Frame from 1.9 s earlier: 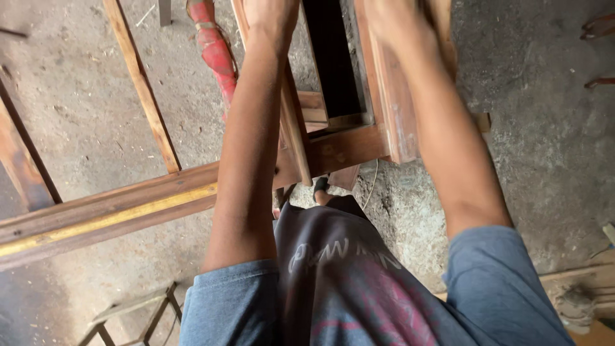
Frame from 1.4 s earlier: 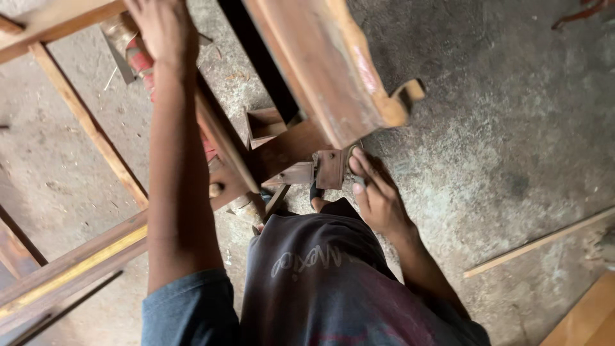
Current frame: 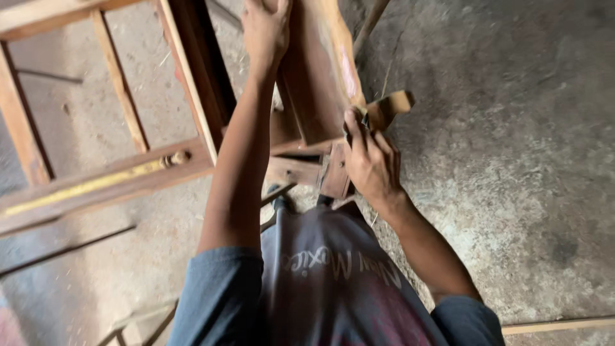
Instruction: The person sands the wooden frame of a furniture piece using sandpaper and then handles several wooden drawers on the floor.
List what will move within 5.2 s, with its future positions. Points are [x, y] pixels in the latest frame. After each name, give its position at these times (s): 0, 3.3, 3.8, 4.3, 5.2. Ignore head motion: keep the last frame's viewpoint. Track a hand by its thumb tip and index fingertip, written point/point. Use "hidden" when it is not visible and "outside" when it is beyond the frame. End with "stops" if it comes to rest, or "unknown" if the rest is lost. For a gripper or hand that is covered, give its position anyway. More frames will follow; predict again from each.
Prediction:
folded gray sandpaper: [354, 125] [342, 139] [314, 75] [315, 34] [325, 17]
right hand: [350, 137]/[353, 111] [338, 134]/[339, 112] [317, 90]/[321, 72] [314, 46]/[325, 40] [326, 35]/[336, 24]

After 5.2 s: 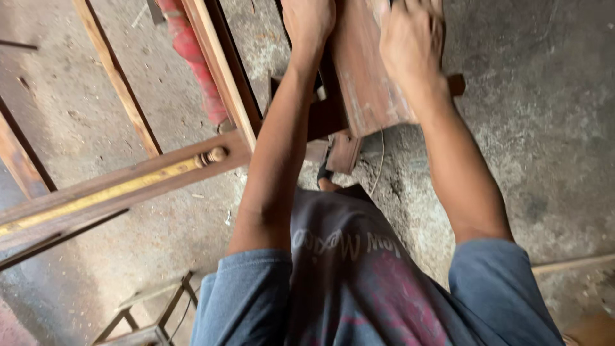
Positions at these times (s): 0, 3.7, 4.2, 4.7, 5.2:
folded gray sandpaper: [391, 4] hidden [391, 45] [381, 22] outside

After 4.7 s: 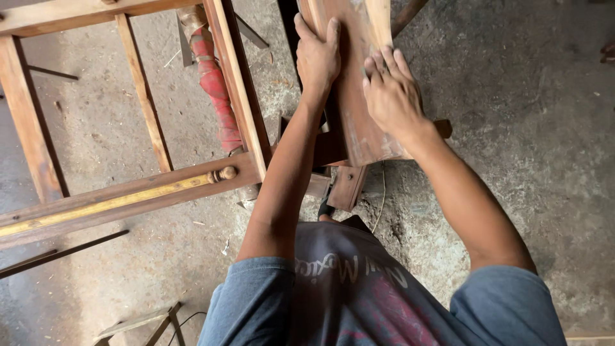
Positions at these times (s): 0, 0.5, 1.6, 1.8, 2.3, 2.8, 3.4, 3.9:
folded gray sandpaper: [377, 65] [369, 45] [392, 60] [438, 63] [389, 78] [356, 29] [438, 205] [402, 251]
right hand: [364, 70]/[368, 49] [365, 52]/[371, 46] [398, 62]/[400, 56] [430, 72]/[433, 82] [384, 77]/[391, 62] [360, 41]/[363, 34] [437, 211]/[432, 192] [397, 256]/[399, 243]

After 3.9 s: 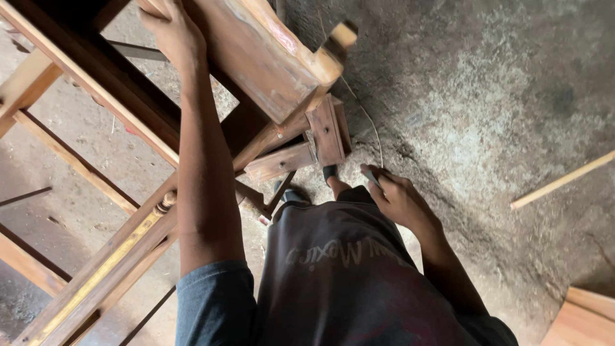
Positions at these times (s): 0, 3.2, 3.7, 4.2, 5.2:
folded gray sandpaper: [372, 176] [453, 34] [412, 91] [430, 74] [355, 66]
right hand: [369, 183]/[366, 170] [452, 41]/[432, 39] [414, 97]/[392, 89] [420, 76]/[405, 61] [350, 68]/[332, 49]

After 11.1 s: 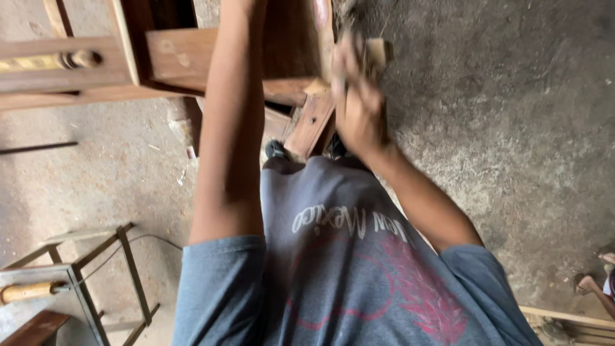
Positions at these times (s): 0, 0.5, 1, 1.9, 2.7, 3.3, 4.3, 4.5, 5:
folded gray sandpaper: [344, 77] [332, 128] [386, 209] [336, 215] [274, 63] [273, 71] [269, 141] [280, 175] [341, 175]
right hand: [339, 71]/[339, 43] [327, 130]/[326, 108] [380, 211]/[382, 193] [334, 220]/[328, 199] [265, 72]/[271, 51] [267, 79]/[274, 53] [264, 143]/[270, 119] [275, 172]/[281, 155] [337, 178]/[341, 157]

